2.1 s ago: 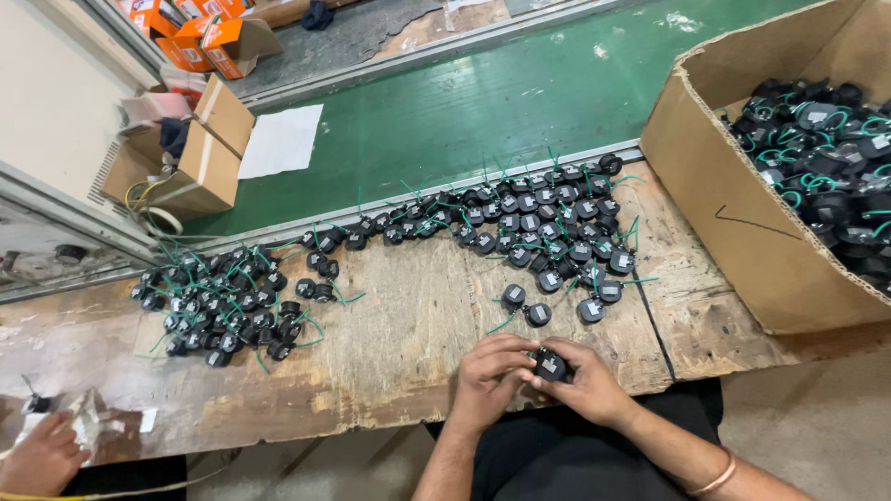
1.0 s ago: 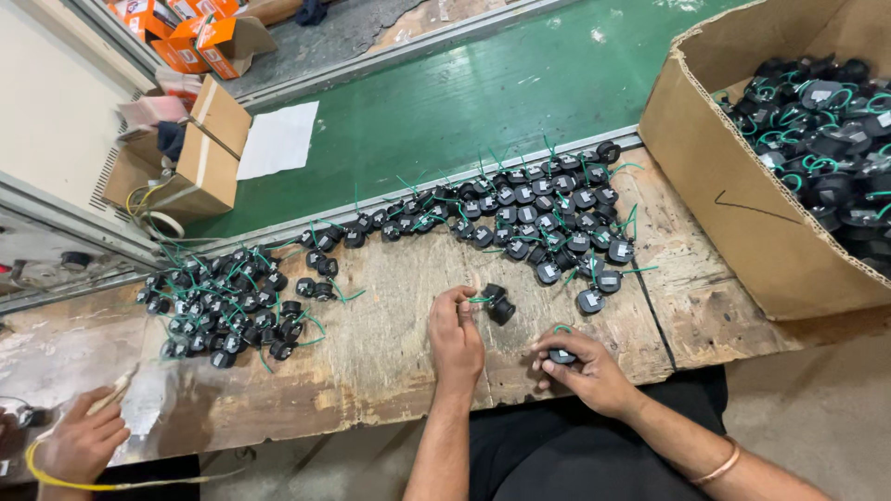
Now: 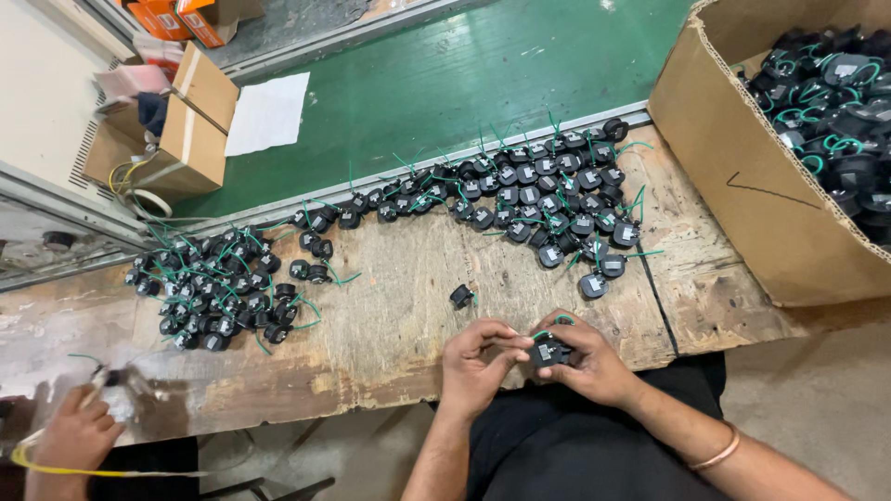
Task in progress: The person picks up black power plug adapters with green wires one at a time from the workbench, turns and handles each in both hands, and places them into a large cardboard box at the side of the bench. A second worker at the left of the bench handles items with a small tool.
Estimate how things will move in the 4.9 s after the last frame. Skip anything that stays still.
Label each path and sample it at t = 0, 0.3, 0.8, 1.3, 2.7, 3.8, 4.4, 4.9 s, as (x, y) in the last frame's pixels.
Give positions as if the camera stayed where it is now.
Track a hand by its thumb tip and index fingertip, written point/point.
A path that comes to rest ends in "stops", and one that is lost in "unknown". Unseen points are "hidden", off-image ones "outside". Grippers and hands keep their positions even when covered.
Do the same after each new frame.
black adapter with green wire: (546, 354) (545, 364) (580, 355) (583, 352) (586, 338) (576, 335) (585, 338) (579, 324)
black adapter with green wire: (461, 296) (461, 296) (462, 302) (554, 346) (562, 332) (552, 320) (561, 329) (558, 307)
black adapter with green wire: hidden hidden hidden hidden hidden (533, 344) (539, 353) (531, 318)
black adapter with green wire: hidden hidden hidden hidden hidden (451, 294) (451, 294) (443, 329)
left hand: (525, 350)/(514, 330) (540, 353)/(521, 321) (470, 296)/(472, 282) (545, 331)/(552, 321) (477, 298)/(467, 274) (521, 332)/(522, 321) (475, 327)/(470, 316) (445, 323)/(445, 314)
right hand: (534, 378)/(529, 341) (533, 388)/(526, 353) (538, 368)/(545, 344) (536, 366)/(537, 328) (557, 355)/(538, 331) (538, 344)/(525, 304) (552, 352)/(533, 318) (549, 330)/(533, 294)

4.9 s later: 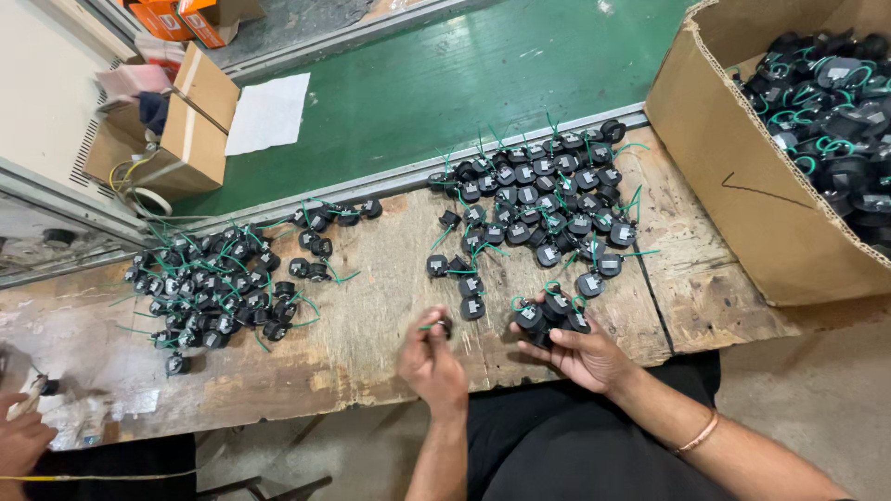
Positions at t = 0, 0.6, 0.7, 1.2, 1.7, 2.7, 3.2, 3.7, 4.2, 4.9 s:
black adapter with green wire: (576, 323) (562, 353) (565, 350) (579, 321) (567, 331) (589, 331) hidden hidden hidden hidden
black adapter with green wire: (555, 306) (544, 333) (545, 330) (563, 300) hidden hidden hidden hidden hidden hidden
black adapter with green wire: (441, 327) (517, 360) (518, 353) (536, 328) hidden hidden hidden hidden hidden hidden
black adapter with green wire: (472, 308) (472, 308) (472, 308) (468, 317) (528, 347) hidden hidden hidden hidden hidden
black adapter with green wire: (437, 264) (437, 264) (437, 264) (437, 264) (437, 264) (444, 264) (426, 303) (450, 327) (518, 340) (516, 351)
left hand: (444, 321)/(444, 313) (520, 340)/(501, 338) (519, 332)/(499, 332) (461, 315)/(458, 307) (525, 327)/(522, 316) (456, 298)/(452, 275) (416, 285)/(415, 276) (430, 312)/(420, 304) (509, 331)/(506, 324) (503, 328)/(502, 316)
right hand: (547, 329)/(530, 293) (522, 358)/(521, 317) (522, 359)/(522, 319) (548, 322)/(540, 280) (543, 340)/(519, 288) (560, 345)/(557, 283) unknown

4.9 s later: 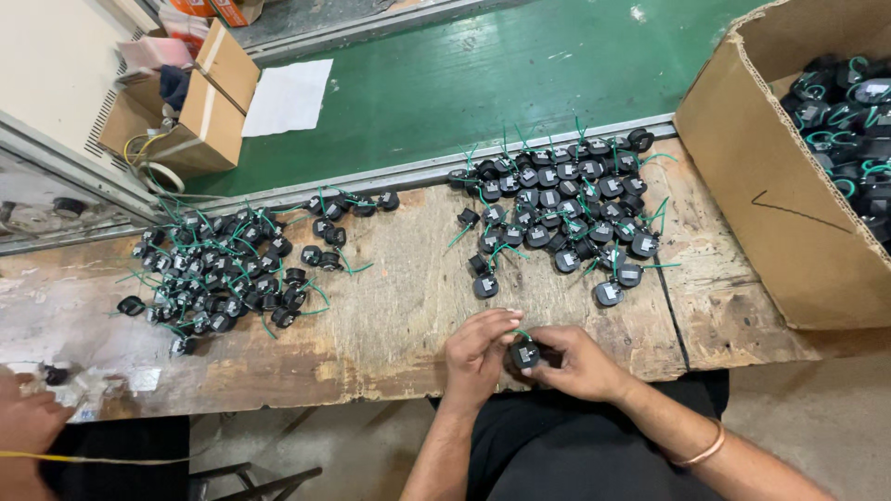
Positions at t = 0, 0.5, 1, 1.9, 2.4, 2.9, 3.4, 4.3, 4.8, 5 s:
black adapter with green wire: (525, 355) (528, 357) (548, 351) (553, 353) (556, 353) hidden hidden hidden hidden hidden
black adapter with green wire: (484, 287) (484, 287) (483, 295) (538, 351) (538, 355) (552, 334) hidden hidden hidden hidden
black adapter with green wire: (479, 264) (479, 264) (479, 264) (479, 264) (479, 264) (471, 275) (548, 332) (558, 341) (583, 345) (585, 344)
left hand: (514, 332)/(513, 319) (535, 345)/(510, 339) (492, 298)/(485, 287) (535, 341)/(544, 331) (533, 343)/(524, 331) (474, 286)/(465, 264) (539, 330)/(531, 318) (533, 304)/(523, 292) (471, 268)/(487, 255) (477, 272)/(490, 259)
right hand: (525, 368)/(513, 344) (529, 367)/(518, 333) (536, 362)/(524, 331) (526, 366)/(524, 335) (525, 368)/(526, 339) (536, 341)/(522, 313) (531, 352)/(529, 321) (532, 350)/(548, 322) (537, 351)/(565, 336) (537, 346)/(563, 334)

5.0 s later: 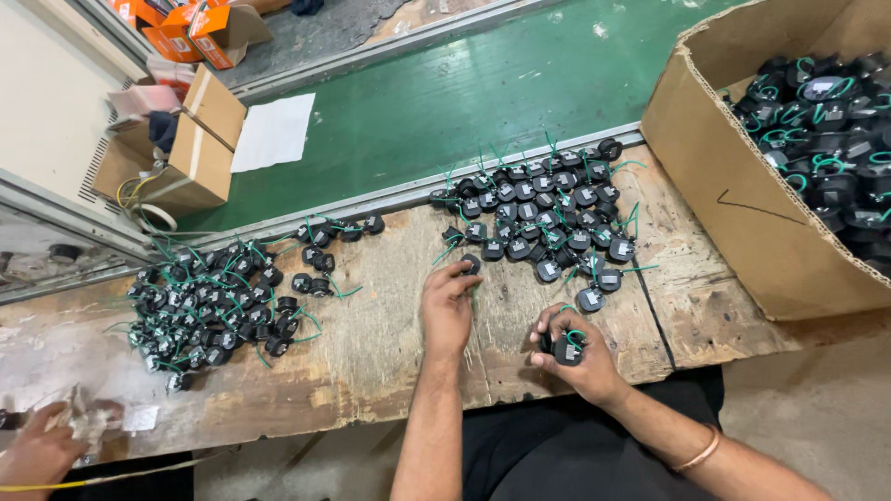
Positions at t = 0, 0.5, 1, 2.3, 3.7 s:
black adapter with green wire: (569, 351) (569, 351) (562, 361) (559, 371) (558, 389)
black adapter with green wire: (471, 264) (466, 267) (537, 355) (531, 364) (528, 389)
bunch of black adapters with green wires: (319, 255) (319, 255) (319, 255) (329, 243) (459, 291)
bunch of black adapters with green wires: hidden hidden (267, 316) (267, 316) (302, 305)
left hand: (466, 288)/(478, 274) (472, 281)/(474, 269) (532, 330)/(539, 318) (366, 212)/(325, 193) (305, 254)/(275, 242)
right hand: (529, 357)/(553, 342) (526, 357)/(551, 341) (522, 377)/(522, 333) (528, 386)/(524, 354) (534, 413)/(520, 379)

